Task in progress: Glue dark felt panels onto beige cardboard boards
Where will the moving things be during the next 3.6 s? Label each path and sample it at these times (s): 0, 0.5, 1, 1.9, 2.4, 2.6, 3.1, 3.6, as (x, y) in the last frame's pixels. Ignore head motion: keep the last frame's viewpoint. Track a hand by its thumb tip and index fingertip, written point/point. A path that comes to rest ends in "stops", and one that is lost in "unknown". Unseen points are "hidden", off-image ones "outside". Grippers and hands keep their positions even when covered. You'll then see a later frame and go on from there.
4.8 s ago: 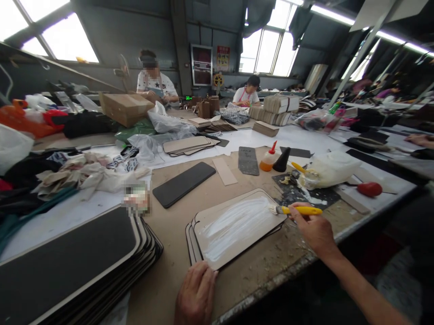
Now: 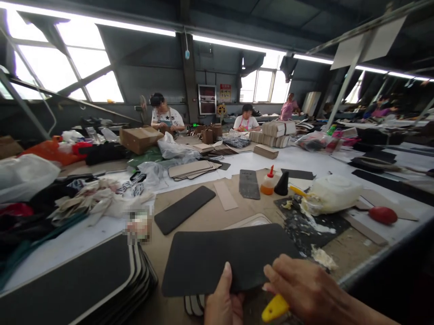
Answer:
yellow glue brush: (288, 298) (314, 268) (274, 225) (275, 223) (281, 228) (276, 231) stops
dark felt panel: (229, 258) (253, 298) (241, 257) (241, 258) (239, 258) (229, 267) (228, 270) (232, 262)
beige cardboard board: (250, 222) (250, 222) (250, 222) (250, 222) (236, 254) (225, 264) (223, 268) (226, 262)
right hand: (273, 277)/(264, 271) (297, 267)/(294, 274) (267, 227)/(272, 231) (270, 226)/(275, 230) (275, 232)/(279, 239) (269, 234)/(273, 241) (265, 241)/(271, 244) (263, 237)/(273, 244)

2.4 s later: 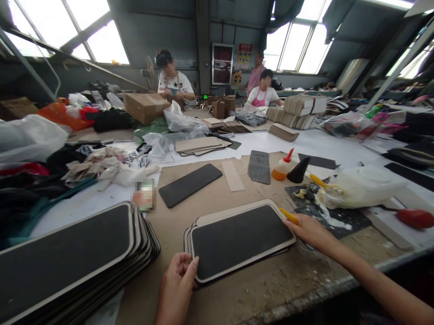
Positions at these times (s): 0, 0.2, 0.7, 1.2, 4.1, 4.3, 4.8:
yellow glue brush: (292, 218) (286, 220) (281, 222) (282, 220) (226, 207) (227, 211) (272, 207)
dark felt panel: (241, 239) (230, 245) (229, 247) (236, 240) (40, 268) stops
beige cardboard board: (241, 242) (228, 249) (226, 250) (230, 244) (40, 272) stops
left hand: (199, 257)/(191, 262) (187, 263)/(180, 263) (183, 268)/(181, 265) (178, 255)/(181, 262) (168, 303)/(178, 286) (206, 269)/(210, 253) (209, 271)/(214, 258)
right hand: (285, 221)/(288, 229) (278, 223)/(281, 230) (272, 229)/(278, 232) (270, 224)/(281, 233) (217, 190)/(222, 201) (219, 200)/(224, 208) (268, 203)/(270, 204)

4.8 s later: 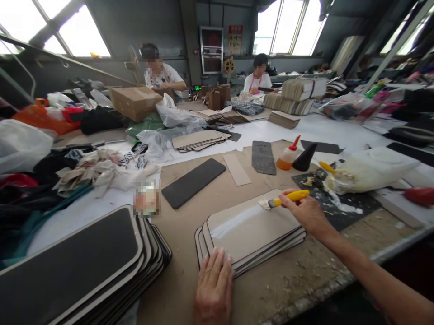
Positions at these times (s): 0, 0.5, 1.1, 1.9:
yellow glue brush: (285, 199) (268, 213) (330, 222) (324, 214)
left hand: (227, 272)/(230, 258) (216, 284)/(230, 270) (212, 288)/(223, 277) (215, 290)/(224, 282)
right hand: (281, 196)/(282, 196) (266, 211)/(260, 213) (319, 220)/(316, 221) (314, 210)/(314, 211)

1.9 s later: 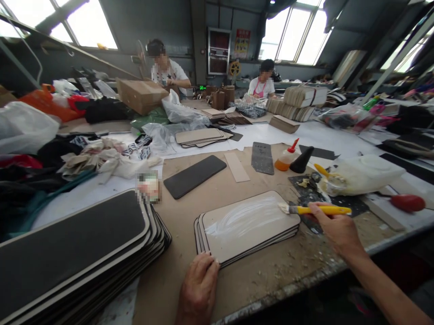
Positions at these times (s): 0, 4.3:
yellow glue brush: (315, 209) (184, 178)
left hand: (211, 272)/(220, 265) (205, 265)/(214, 268)
right hand: (306, 206)/(306, 207) (183, 181)/(183, 179)

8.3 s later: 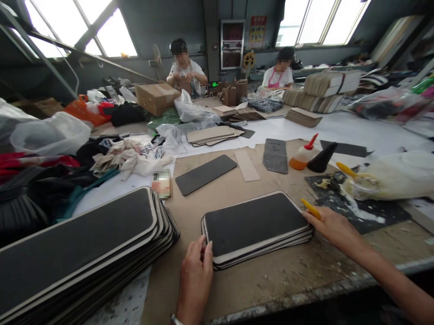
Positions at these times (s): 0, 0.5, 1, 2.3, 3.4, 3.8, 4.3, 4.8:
dark felt panel: (255, 224) (243, 231) (247, 230) (244, 231) (249, 225) stops
beige cardboard board: (255, 227) (243, 233) (247, 231) (243, 232) (250, 228) (246, 227) stops
left hand: (210, 243)/(209, 238) (199, 241)/(201, 247) (200, 244)/(200, 247) (209, 245)/(205, 249) (202, 223)/(201, 237) (203, 219)/(197, 232) (200, 220)/(202, 227) (197, 217)/(202, 221)

